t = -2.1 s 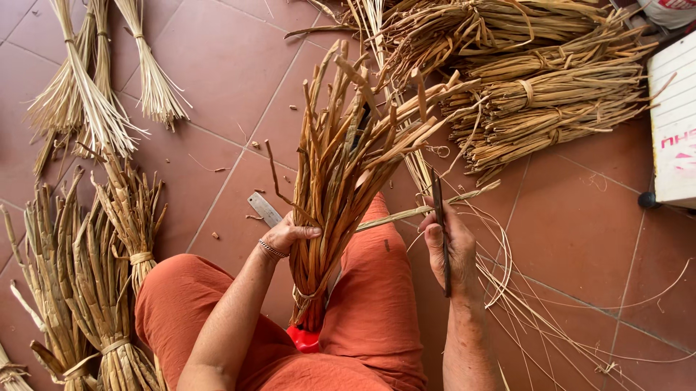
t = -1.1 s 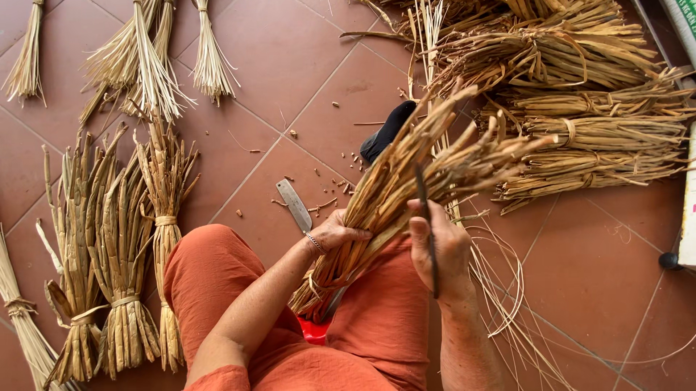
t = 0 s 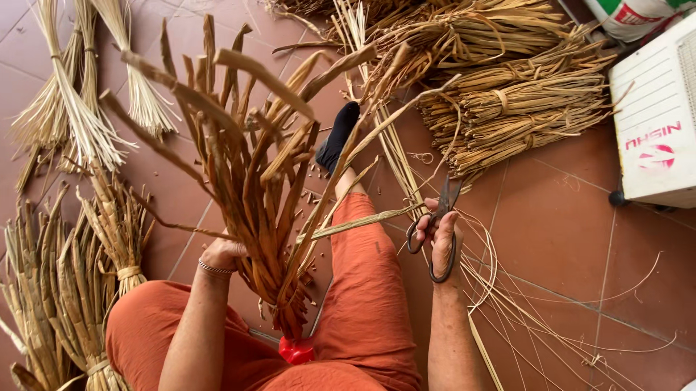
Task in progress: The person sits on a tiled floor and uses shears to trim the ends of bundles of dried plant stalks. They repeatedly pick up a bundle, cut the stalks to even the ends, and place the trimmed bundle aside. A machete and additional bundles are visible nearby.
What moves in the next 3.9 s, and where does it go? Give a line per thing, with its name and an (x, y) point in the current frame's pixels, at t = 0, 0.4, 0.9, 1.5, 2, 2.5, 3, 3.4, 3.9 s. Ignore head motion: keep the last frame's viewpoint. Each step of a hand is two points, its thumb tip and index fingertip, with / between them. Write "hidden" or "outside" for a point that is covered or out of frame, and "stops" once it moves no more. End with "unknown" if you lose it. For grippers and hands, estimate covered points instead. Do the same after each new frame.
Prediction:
tied bundle of dried brown stalks: (261, 223) (275, 224) (300, 218) (323, 216) (324, 214) (329, 209) (345, 212) (350, 215) (352, 220)
black metal shears: (442, 217) (429, 221) (435, 203) (467, 211) (478, 222) (439, 240) (439, 227) (420, 230) (416, 220)
left hand: (263, 252)/(272, 226) (266, 255)/(284, 220) (288, 258)/(297, 236) (297, 263)/(307, 239) (297, 261)/(306, 240) (311, 248)/(315, 238) (322, 255)/(329, 235) (333, 254)/(336, 232) (338, 252)/(328, 229)
right hand: (458, 215)/(428, 201) (424, 219)/(412, 206) (422, 206)/(417, 176) (482, 219)/(448, 195) (502, 227)/(455, 208) (466, 251)/(411, 227) (426, 223)/(432, 204) (421, 237)/(404, 224) (397, 234)/(427, 207)

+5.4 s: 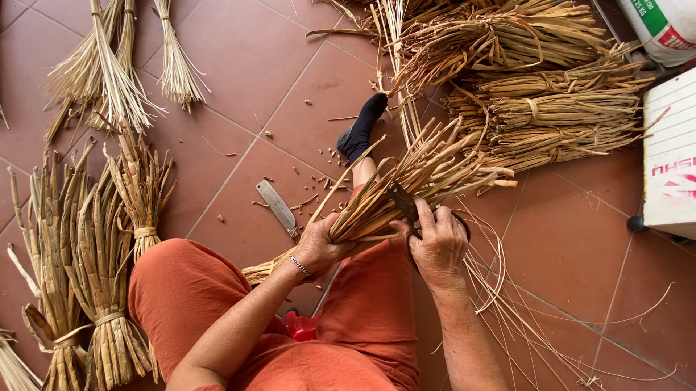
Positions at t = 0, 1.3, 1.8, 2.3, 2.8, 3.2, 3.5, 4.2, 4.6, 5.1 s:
tied bundle of dried brown stalks: (375, 206) (377, 216) (378, 220) (379, 223) (346, 197) (271, 166) (251, 176) (226, 197) (211, 178) (243, 181)
black metal shears: (410, 212) (413, 236) (405, 241) (407, 241) (453, 239) (364, 220) (321, 231) (288, 227) (316, 203) (269, 206)
left hand: (357, 243)/(353, 219) (355, 237)/(360, 223) (358, 240)/(359, 226) (361, 243)/(357, 227) (323, 198)/(334, 207) (243, 172)/(272, 176) (233, 179)/(258, 171) (217, 198)/(222, 194) (227, 197)/(202, 183) (256, 210)/(225, 187)
right hand: (391, 226)/(417, 196) (395, 248)/(418, 223) (386, 254)/(406, 223) (396, 241)/(407, 231) (458, 234)/(435, 228) (345, 224)/(350, 213) (294, 245)/(302, 219) (265, 237)/(272, 224) (296, 203)/(303, 192) (250, 211)/(259, 197)

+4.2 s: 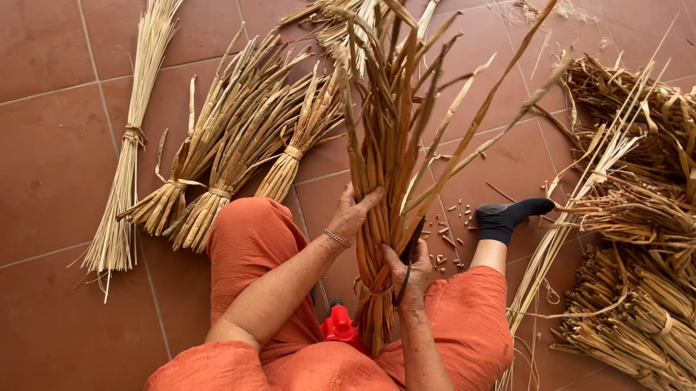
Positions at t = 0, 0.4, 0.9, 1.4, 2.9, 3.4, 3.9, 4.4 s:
tied bundle of dried brown stalks: (383, 190) (394, 173) (424, 203) (434, 206) (443, 214) (448, 222) (444, 215) (446, 216)
black metal shears: (410, 256) (457, 264) (453, 258) (466, 262) (523, 271) (535, 267) (496, 279) (498, 277)
left hand: (380, 188)/(376, 181) (394, 199)/(381, 168) (412, 232)/(407, 195) (414, 237)/(411, 199) (421, 249)/(419, 211) (423, 256)/(422, 219) (422, 251)/(416, 212) (423, 253)/(418, 215)
right hand: (386, 247)/(398, 241) (444, 253)/(447, 242) (448, 259)/(436, 235) (463, 269)/(445, 253) (517, 274)/(513, 245) (535, 269)/(516, 256) (492, 284)/(483, 264) (495, 271)/(485, 259)

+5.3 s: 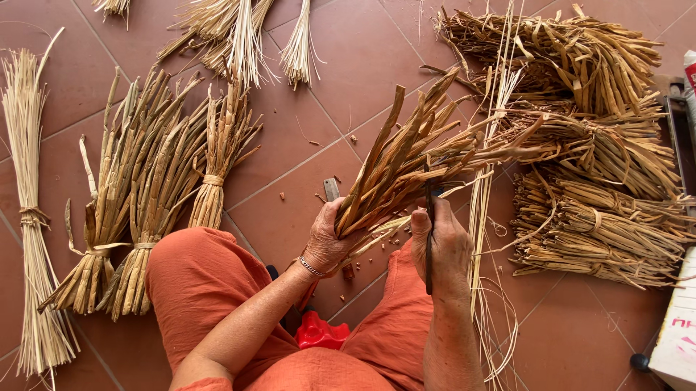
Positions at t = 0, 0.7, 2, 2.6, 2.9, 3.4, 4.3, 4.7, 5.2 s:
tied bundle of dried brown stalks: (375, 192) (369, 192) (351, 196) (345, 197) (349, 202) (353, 203) stops
black metal shears: (430, 223) (412, 233) (428, 219) (431, 228) (389, 236) (424, 213) (462, 183) (466, 181) (474, 185)
left hand: (366, 231)/(351, 198) (365, 229)/(345, 194) (341, 209)/(342, 195) (337, 203)/(342, 196) (341, 208)/(344, 198) (345, 213)/(348, 200) stops
right hand: (417, 211)/(423, 205) (416, 238)/(396, 235) (433, 211)/(413, 220) (437, 227)/(411, 233) (401, 237)/(371, 238) (444, 209)/(404, 203) (463, 179)/(441, 191) (468, 175)/(449, 179) (488, 180)/(450, 186)

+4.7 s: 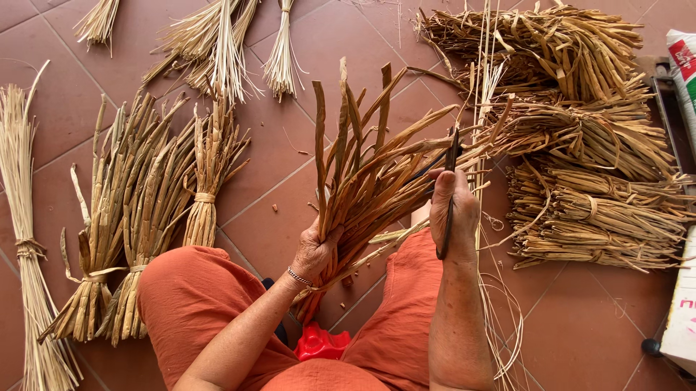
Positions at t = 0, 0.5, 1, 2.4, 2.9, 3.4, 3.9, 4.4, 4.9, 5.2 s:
tied bundle of dried brown stalks: (353, 206) (349, 206) (351, 206) (346, 207) (345, 211) (346, 209) (345, 210) (330, 207) stops
black metal shears: (449, 179) (458, 182) (446, 202) (384, 241) (395, 239) (389, 240) (389, 237) (413, 244) (422, 257) (397, 269)
left hand: (340, 229)/(339, 207) (337, 225)/(341, 213) (338, 228)/(344, 218) (340, 228)/(344, 218) (344, 232)/(344, 220) (346, 233)/(345, 221) (345, 234)/(343, 222) (327, 217)/(330, 211) (328, 221)/(329, 215) (334, 230)/(326, 212)
right hand: (448, 173)/(434, 178) (469, 176)/(435, 185) (462, 206)/(418, 198) (370, 232)/(384, 230) (396, 233)/(378, 245) (390, 235)/(374, 245) (395, 228)/(375, 243) (429, 235)/(396, 248) (424, 253)/(402, 252) (401, 252)/(385, 254)

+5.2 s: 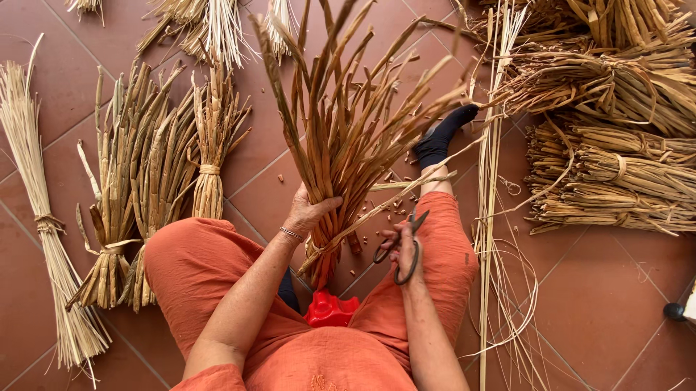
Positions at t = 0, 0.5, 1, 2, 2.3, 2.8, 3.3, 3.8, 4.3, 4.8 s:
tied bundle of dried brown stalks: (332, 174) (332, 173) (314, 166) (300, 156) (303, 159) (308, 161) (312, 163) (316, 167) (327, 172) (328, 170)
black metal shears: (406, 237) (395, 217) (333, 239) (374, 214) (378, 205) (364, 201) (379, 193) (388, 183) (413, 171) (408, 186)
left hand: (339, 199)/(331, 181) (332, 193)/(335, 187) (303, 198)/(336, 181) (305, 186)/(316, 170) (307, 190)/(320, 172) (312, 194)/(329, 178) (313, 199)/(332, 180) (325, 208)/(333, 179) (331, 216)/(340, 188) (327, 213)/(336, 183)
right hand: (410, 219)/(394, 222) (385, 206)/(381, 193) (328, 234)/(330, 202) (354, 213)/(355, 190) (357, 205)/(380, 181) (347, 190)/(364, 193) (370, 189)/(365, 182) (378, 174)/(372, 168) (412, 171)/(401, 174) (400, 178)/(397, 168)

